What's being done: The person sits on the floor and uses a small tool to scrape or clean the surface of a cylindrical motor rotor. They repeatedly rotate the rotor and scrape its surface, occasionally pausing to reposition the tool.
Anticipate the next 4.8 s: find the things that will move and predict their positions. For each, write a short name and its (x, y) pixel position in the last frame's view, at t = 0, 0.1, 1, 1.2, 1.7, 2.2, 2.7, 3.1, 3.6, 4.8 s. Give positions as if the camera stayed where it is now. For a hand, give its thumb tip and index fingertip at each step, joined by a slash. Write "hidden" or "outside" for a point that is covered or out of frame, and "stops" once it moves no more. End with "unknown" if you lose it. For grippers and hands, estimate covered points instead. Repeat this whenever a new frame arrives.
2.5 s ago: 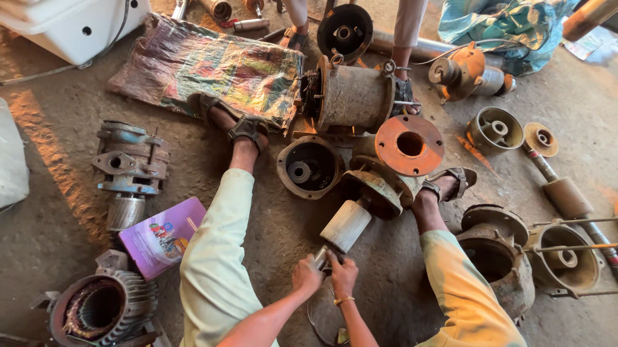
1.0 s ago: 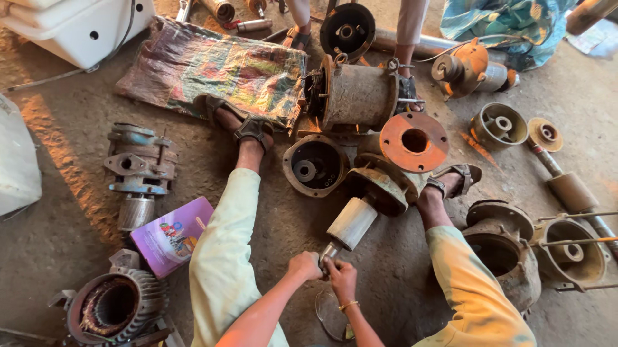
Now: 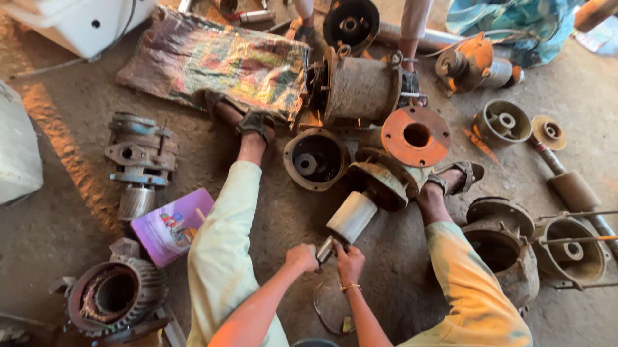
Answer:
left hand: (320, 273)/(310, 259) (321, 272)/(310, 257) (326, 271)/(312, 260) (326, 270)/(313, 260) (324, 272)/(312, 263) (320, 273)/(310, 265) (320, 272)/(310, 264) (321, 269)/(313, 268) (317, 281)/(307, 273) (316, 289)/(305, 268)
right hand: (333, 245)/(334, 252) (331, 245)/(333, 251) (330, 244)/(335, 254) (329, 246)/(331, 252) (327, 247)/(328, 254) (325, 246)/(329, 256) (324, 247)/(329, 256) (321, 257)/(329, 266) (327, 263)/(326, 268) unknown

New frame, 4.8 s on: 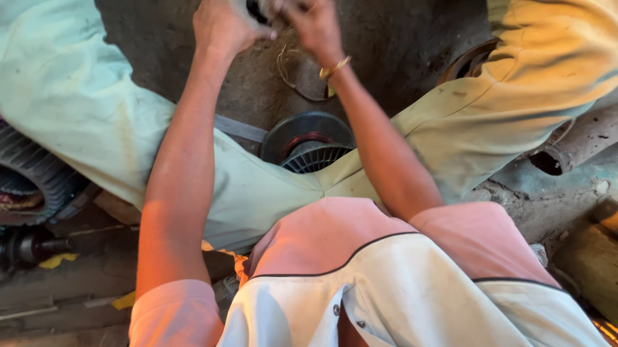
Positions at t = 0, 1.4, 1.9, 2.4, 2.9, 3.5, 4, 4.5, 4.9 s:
left hand: (274, 33)/(247, 2) (237, 18)/(233, 1) (257, 16)/(242, 6) (276, 22)/(258, 16) (278, 17)/(265, 22) (292, 10)/(289, 9) (282, 33)/(263, 20) (277, 32)/(257, 16) (285, 18)/(267, 4)

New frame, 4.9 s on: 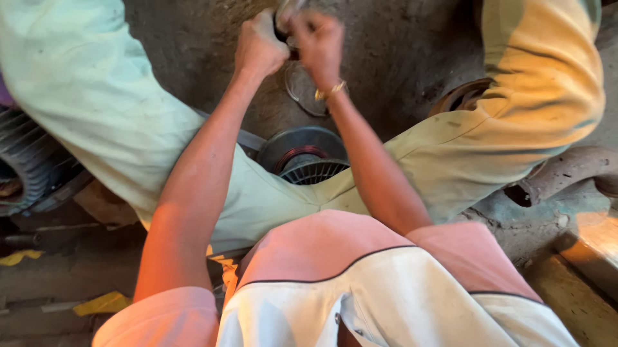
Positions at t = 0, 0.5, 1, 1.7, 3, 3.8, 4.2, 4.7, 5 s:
small piece of sandpaper: (279, 29) (272, 29) (265, 29) hidden hidden outside outside outside hidden
left hand: (294, 38)/(278, 22) (296, 26)/(286, 18) (275, 64)/(263, 34) (282, 55)/(258, 45) (280, 53)/(285, 35) (258, 36)/(243, 1) (257, 23)/outside (262, 3)/outside (271, 15)/outside
right hand: (291, 0)/(305, 23) (301, 0)/(305, 14) (294, 8)/(305, 29) (304, 11)/(307, 22) (288, 10)/(295, 16) (274, 3)/(290, 25) outside/(291, 8) outside outside

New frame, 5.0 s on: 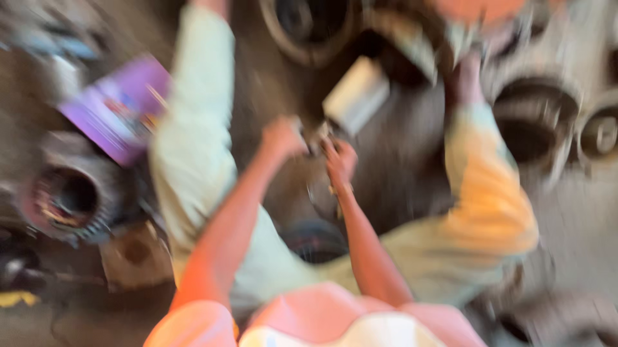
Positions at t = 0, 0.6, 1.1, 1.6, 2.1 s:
left hand: (305, 148)/(295, 132) (313, 139)/(307, 129) (337, 131)/(329, 126) (333, 127)/(335, 123) (338, 121)/(332, 123)
right hand: (325, 137)/(327, 140) (327, 138)/(332, 141) (341, 125)/(343, 130) (514, 271)/(508, 262) outside/(611, 276)

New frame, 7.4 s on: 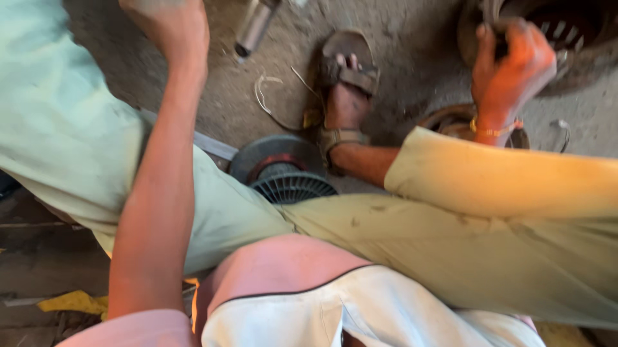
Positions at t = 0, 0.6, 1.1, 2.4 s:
cylindrical motor rotor with steel shaft: (263, 12) (263, 12) (263, 12) outside
right hand: (487, 39)/(494, 37) (497, 44)/(498, 41) (482, 30)/(496, 31) outside/(488, 1)

